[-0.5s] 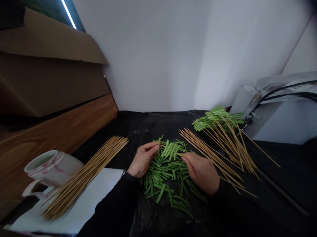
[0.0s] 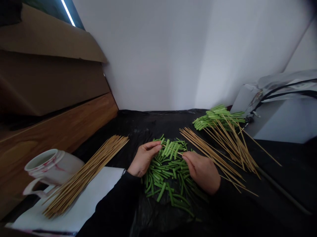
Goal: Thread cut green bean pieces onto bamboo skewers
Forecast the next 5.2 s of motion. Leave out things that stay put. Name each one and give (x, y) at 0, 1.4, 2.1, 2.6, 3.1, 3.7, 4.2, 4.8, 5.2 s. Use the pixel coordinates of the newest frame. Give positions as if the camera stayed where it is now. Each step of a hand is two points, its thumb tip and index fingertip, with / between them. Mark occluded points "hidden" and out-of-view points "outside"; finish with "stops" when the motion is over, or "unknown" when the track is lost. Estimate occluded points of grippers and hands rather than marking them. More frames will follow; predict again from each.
bamboo skewer with green bean pieces: (180, 153) (180, 154) (180, 156) (179, 153) (171, 144) (212, 133) (241, 125) stops
cut green bean piece: (161, 143) (162, 144) (164, 147) (161, 145) (144, 136) hidden hidden hidden hidden
left hand: (163, 146)/(162, 143) (163, 147)/(162, 144) (165, 149)/(165, 147) (161, 144)/(161, 143) (145, 135)/(143, 134) (153, 141)/(152, 135) (153, 141)/(154, 137) (154, 142)/(155, 137) (155, 142)/(156, 138)
right hand: (185, 157)/(182, 159) (186, 158)/(182, 161) (186, 159)/(182, 163) (186, 158)/(182, 158) (193, 153)/(190, 152) unknown

